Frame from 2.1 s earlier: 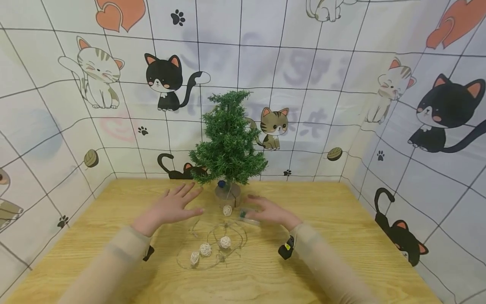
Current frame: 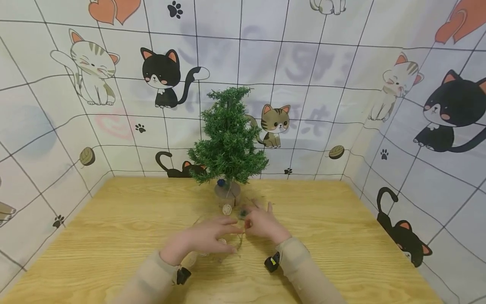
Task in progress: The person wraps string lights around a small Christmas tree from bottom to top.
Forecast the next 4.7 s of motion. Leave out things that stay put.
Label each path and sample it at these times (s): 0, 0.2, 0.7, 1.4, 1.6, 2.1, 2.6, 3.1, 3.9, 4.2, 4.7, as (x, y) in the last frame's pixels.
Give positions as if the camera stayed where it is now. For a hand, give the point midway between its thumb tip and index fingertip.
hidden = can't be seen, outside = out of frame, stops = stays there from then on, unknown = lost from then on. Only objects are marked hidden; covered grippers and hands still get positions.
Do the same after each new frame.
string lights with white woven balls: (239, 239) (240, 237) (232, 238) (215, 240) (207, 234) (221, 217) (217, 205) (223, 213) (204, 228) (203, 228) (212, 224)
left hand: (239, 242) (241, 255) (239, 235) (234, 221) (223, 205) (200, 185) (183, 174) (137, 160) (132, 189) (138, 199) (210, 198)
right hand: (250, 234) (252, 234) (252, 231) (226, 211) (211, 223) (216, 225) (224, 216) (239, 214) (249, 204) (246, 203) (236, 205)

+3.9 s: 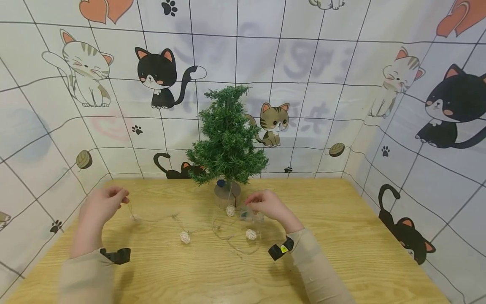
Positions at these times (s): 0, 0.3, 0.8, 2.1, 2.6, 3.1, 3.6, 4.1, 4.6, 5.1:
string lights with white woven balls: (204, 231) (203, 230) (212, 227) (199, 207) (190, 204) (180, 198) (163, 193) (142, 185) (122, 189) (93, 198)
left hand: (130, 192) (136, 202) (210, 200) (186, 195) (156, 178) (137, 171) (113, 168) (82, 165) (49, 169) (32, 172)
right hand: (249, 205) (247, 204) (236, 206) (223, 223) (228, 227) (232, 219) (231, 212) (237, 210) (228, 194) (201, 185)

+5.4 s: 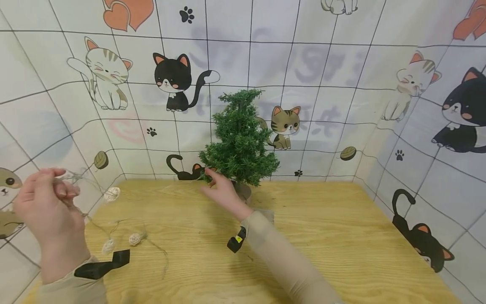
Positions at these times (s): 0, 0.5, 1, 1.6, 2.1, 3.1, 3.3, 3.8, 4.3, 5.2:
string lights with white woven balls: (112, 194) (120, 189) (120, 190) (123, 191) (130, 188) (134, 190) (136, 191) (158, 172) (191, 157) (209, 133)
left hand: (59, 170) (73, 168) (72, 167) (81, 166) (101, 162) (107, 155) (102, 154) (109, 145) (126, 135) (141, 100)
right hand: (204, 177) (200, 178) (206, 177) (152, 224) (121, 227) (168, 234) (180, 234) (216, 211) (245, 183) (270, 159)

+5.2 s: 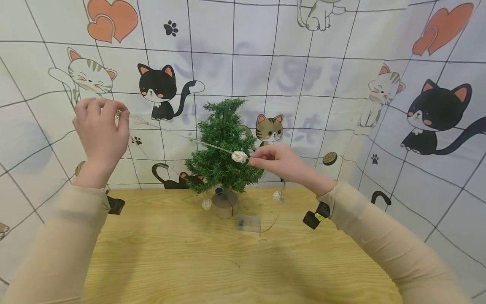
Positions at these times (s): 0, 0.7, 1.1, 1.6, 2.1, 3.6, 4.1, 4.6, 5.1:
string lights with white woven balls: (194, 139) (211, 109) (217, 97) (230, 97) (238, 88) (228, 93) (250, 104) (259, 126) (271, 136)
left hand: (125, 109) (136, 95) (134, 94) (140, 101) (143, 104) (172, 104) (178, 114) (192, 127) (204, 134)
right hand: (253, 164) (280, 116) (293, 100) (301, 92) (303, 83) (292, 83) (294, 97) (296, 116) (303, 130)

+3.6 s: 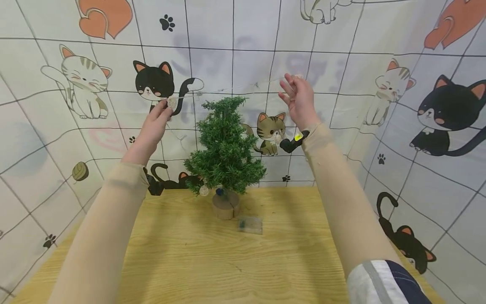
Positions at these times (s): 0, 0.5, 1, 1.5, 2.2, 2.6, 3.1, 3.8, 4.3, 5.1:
string lights with white woven balls: (228, 91) (251, 102) (260, 125) (273, 135) (293, 148) (309, 153) (324, 156) (303, 156) (289, 174) (264, 213)
left hand: (169, 103) (177, 113) (191, 126) (203, 134) (207, 139) (188, 138) (211, 161) (293, 209) (288, 224) (270, 237)
right hand: (295, 80) (297, 94) (299, 114) (307, 129) (329, 145) (329, 151) (329, 144) (296, 169) (279, 188) (265, 225)

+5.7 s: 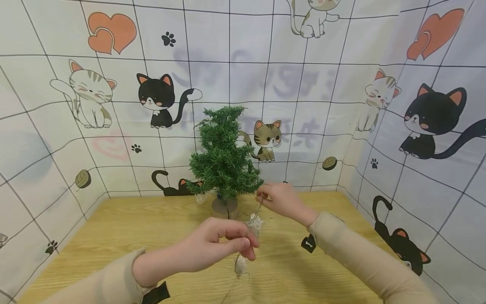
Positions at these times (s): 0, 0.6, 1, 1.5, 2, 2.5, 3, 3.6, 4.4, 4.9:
string lights with white woven balls: (255, 222) (259, 197) (245, 217) (212, 234) (207, 240) (195, 232) (205, 222) (192, 210) (198, 152) (210, 135)
left hand: (256, 244) (249, 231) (224, 240) (188, 252) (188, 249) (194, 216) (205, 204) (182, 179) (163, 128) (162, 118)
right hand: (260, 198) (266, 156) (252, 166) (228, 184) (224, 199) (220, 201) (189, 254) (198, 219) (216, 135) (227, 116)

